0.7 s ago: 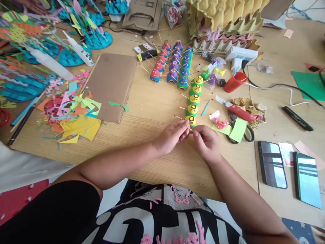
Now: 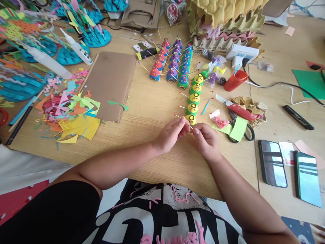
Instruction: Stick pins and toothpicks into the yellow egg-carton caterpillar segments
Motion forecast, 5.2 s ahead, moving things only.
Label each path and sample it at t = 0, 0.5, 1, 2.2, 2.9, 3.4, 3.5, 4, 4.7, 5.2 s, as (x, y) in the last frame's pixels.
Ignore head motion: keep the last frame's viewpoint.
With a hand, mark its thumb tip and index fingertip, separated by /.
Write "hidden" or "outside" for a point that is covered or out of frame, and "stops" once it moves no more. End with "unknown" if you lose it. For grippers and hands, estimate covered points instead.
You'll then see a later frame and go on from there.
left hand: (186, 116)/(188, 131) (192, 124)/(194, 123) (190, 122)/(193, 123) (191, 122)/(192, 123) (191, 121)/(192, 125) (190, 120)/(193, 123) (190, 122)/(193, 122) (194, 126)/(194, 126) (195, 127)/(195, 130) (196, 127)/(194, 132)
right hand: (194, 129)/(192, 135) (196, 126)/(191, 132) (195, 127)/(192, 133) (193, 127)/(190, 133) (193, 128)/(191, 133) (192, 128)/(191, 135) (192, 128)/(191, 134) (193, 128)/(191, 134) (195, 129)/(194, 125) (191, 132)/(193, 127)

